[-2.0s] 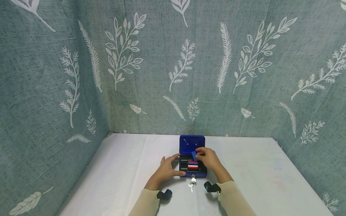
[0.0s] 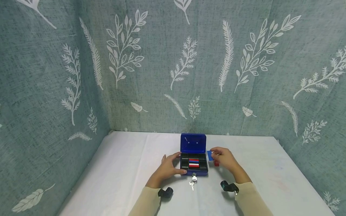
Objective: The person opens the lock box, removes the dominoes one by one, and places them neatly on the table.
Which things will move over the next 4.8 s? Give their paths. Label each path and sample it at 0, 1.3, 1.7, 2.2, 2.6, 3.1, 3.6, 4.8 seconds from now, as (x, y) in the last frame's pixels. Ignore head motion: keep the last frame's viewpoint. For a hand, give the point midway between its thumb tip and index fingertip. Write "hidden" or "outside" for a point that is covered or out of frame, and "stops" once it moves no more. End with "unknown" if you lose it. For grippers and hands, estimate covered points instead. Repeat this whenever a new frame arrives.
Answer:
blue domino: (210, 156) (221, 159) (223, 160) stops
right hand: (206, 152) (217, 157) stops

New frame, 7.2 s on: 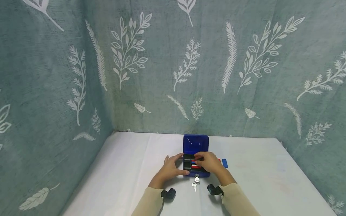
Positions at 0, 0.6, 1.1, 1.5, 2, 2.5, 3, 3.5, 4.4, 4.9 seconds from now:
red domino: (196, 160) (196, 160) (196, 161) (196, 161) (196, 161) (197, 158) (201, 156) (204, 156) (214, 159) (219, 160)
right hand: (190, 159) (189, 161) (189, 160) (189, 160) (190, 159) (193, 155) (196, 153) (199, 153) (209, 155) (215, 157)

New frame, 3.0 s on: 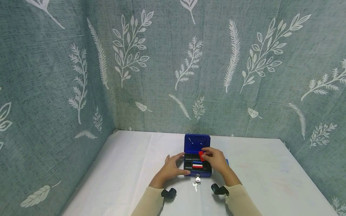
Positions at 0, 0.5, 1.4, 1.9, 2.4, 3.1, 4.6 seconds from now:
red domino: (202, 156) (205, 156) (215, 159) (221, 160) (227, 161) (232, 162) (233, 164)
right hand: (197, 152) (200, 152) (210, 155) (216, 157) (221, 157) (227, 159) (228, 161)

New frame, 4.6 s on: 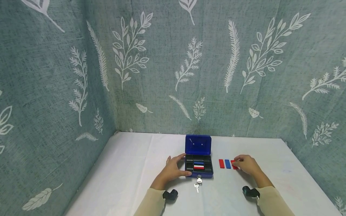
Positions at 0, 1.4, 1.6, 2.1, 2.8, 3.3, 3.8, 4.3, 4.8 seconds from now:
right hand: (229, 162) (228, 159) (225, 157) (215, 155) (205, 156) (201, 155) (196, 157) (193, 157) (193, 160)

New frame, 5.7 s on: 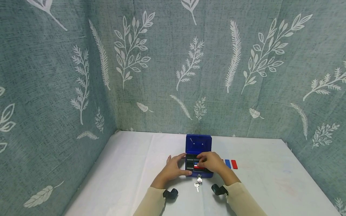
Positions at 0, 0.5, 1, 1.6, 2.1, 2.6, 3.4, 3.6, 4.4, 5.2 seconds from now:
blue domino: (198, 163) (198, 163) (198, 161) (200, 159) (202, 158) (205, 157) (210, 158) (211, 158) (219, 160) (227, 162)
right hand: (192, 161) (193, 160) (193, 159) (195, 156) (197, 155) (200, 154) (206, 155) (207, 154) (215, 157) (223, 160)

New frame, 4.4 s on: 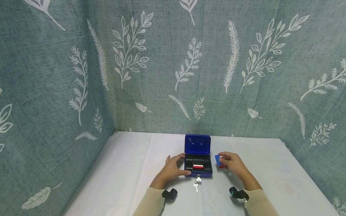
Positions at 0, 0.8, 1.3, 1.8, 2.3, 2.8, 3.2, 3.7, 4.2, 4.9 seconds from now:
blue domino: (218, 160) (226, 162) (230, 163) (235, 164) (239, 164) stops
right hand: (214, 156) (222, 159) (226, 161) (231, 161) (235, 162) stops

